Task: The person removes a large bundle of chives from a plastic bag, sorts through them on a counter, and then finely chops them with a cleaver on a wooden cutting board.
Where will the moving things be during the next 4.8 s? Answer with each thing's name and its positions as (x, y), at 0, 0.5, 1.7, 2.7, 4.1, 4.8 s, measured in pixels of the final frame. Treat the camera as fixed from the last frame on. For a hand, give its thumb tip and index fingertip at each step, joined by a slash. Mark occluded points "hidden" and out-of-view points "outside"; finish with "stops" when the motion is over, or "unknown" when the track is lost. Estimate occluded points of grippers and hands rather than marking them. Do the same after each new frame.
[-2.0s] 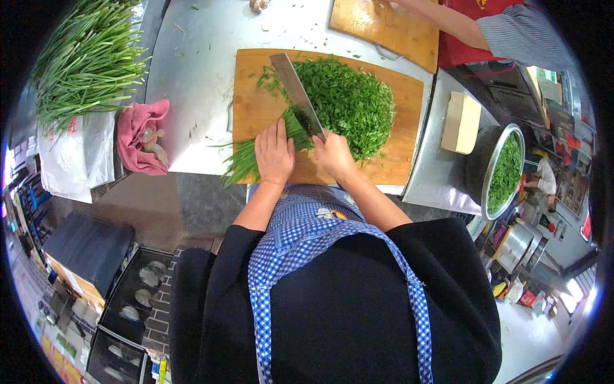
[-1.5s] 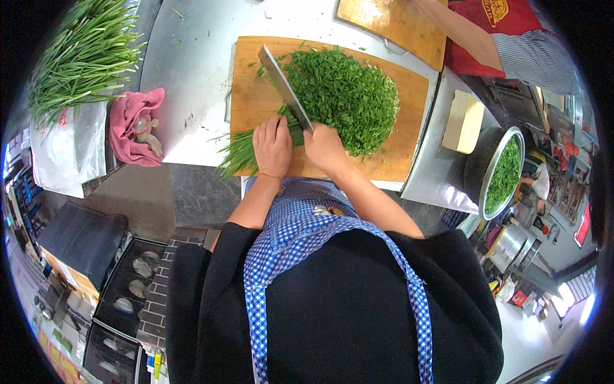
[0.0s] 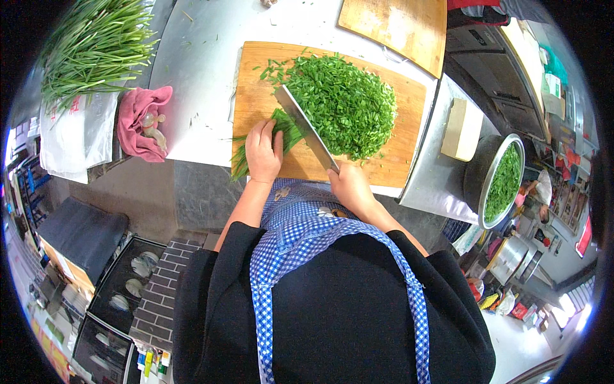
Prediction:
steel cleaver with wooden handle: (311, 135) (299, 118) (320, 120) (272, 118) (292, 115) (288, 99)
bunch of long green chives: (269, 141) (269, 142) (273, 134) (254, 148) (272, 137) (270, 140)
right hand: (331, 173)/(332, 175) (319, 149)/(320, 147) (333, 155)/(334, 157) (295, 154)/(297, 156) (312, 150)/(314, 152) (300, 134)/(303, 139)

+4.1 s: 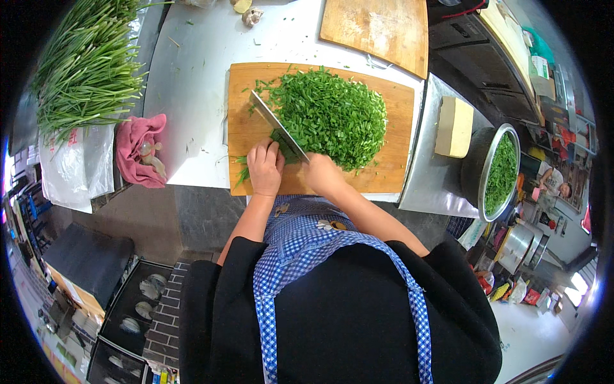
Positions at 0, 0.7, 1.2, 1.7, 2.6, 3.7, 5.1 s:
steel cleaver with wooden handle: (284, 132) (279, 117) (305, 127) (284, 140) (294, 120) (278, 156) (280, 131)
bunch of long green chives: (267, 156) (265, 159) (269, 152) (269, 156) (268, 159) (239, 155) (270, 159)
left hand: (279, 153)/(275, 144) (279, 155)/(277, 145) (291, 154)/(277, 134) (280, 154)/(276, 145) (283, 161)/(278, 150) (243, 155)/(237, 149) (277, 160)/(268, 152)
right hand: (306, 165)/(308, 166) (293, 151)/(297, 155) (319, 165)/(319, 165) (307, 168)/(310, 169) (308, 154)/(310, 152) (304, 182)/(312, 184) (303, 161)/(304, 159)

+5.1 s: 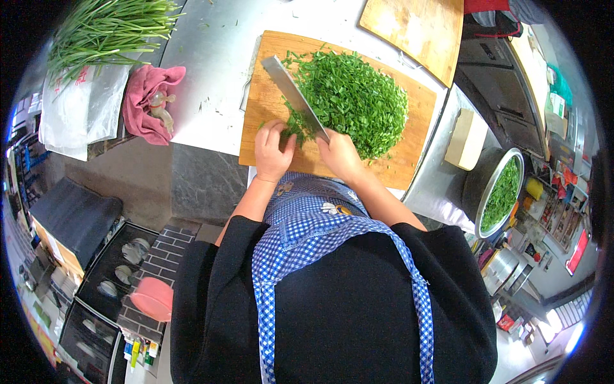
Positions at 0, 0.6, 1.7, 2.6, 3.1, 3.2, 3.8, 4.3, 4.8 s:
steel cleaver with wooden handle: (300, 107) (294, 96) (300, 145) (285, 142) (364, 122) (376, 128) (409, 156) (410, 161) (413, 163)
bunch of long green chives: (285, 133) (288, 131) (277, 142) (276, 149) hidden hidden hidden hidden hidden
pile of chopped chives: (350, 103) (350, 103) (350, 103) (350, 103) (345, 101) (344, 100) (353, 117) stops
left hand: (292, 136)/(285, 126) (295, 139)/(292, 131) (285, 147)/(274, 135) (282, 148)/(280, 143) (318, 114)/(298, 91) (296, 94)/(277, 72) (373, 114)/(384, 106) (345, 48)/(347, 44) (369, 63)/(377, 62)
right hand: (319, 141)/(320, 140) (312, 133)/(313, 134) (326, 171)/(332, 178) (312, 165)/(317, 167) (360, 162)/(359, 172) (367, 168)/(365, 179) (390, 185)/(384, 193) stops

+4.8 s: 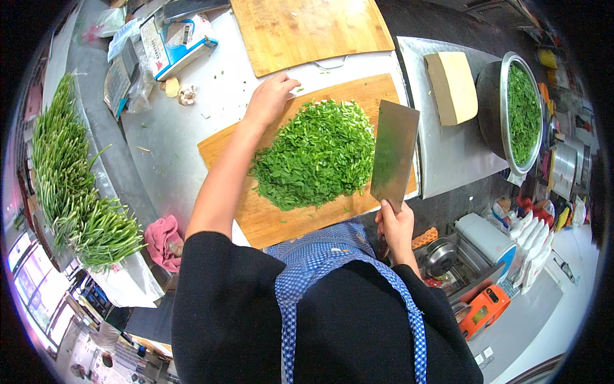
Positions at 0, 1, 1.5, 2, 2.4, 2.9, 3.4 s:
steel cleaver with wooden handle: (393, 165) (406, 173) (415, 174) (416, 165) (405, 136) (340, 166) (339, 204)
pile of chopped chives: (317, 155) (317, 155) (317, 155) (317, 155) (317, 155) (296, 141) (302, 150)
left hand: (293, 97)/(299, 91) (327, 79)/(324, 78) (332, 79)/(329, 78) (335, 81)/(333, 79) (323, 95)/(323, 91) (302, 166)/(286, 136) (348, 175)/(339, 138)
right hand: (383, 201)/(381, 209) (395, 208)/(391, 212) (404, 208)/(399, 211) (410, 202)/(407, 204) (412, 168)/(411, 166) (377, 151)/(369, 138) (375, 184)/(373, 180)

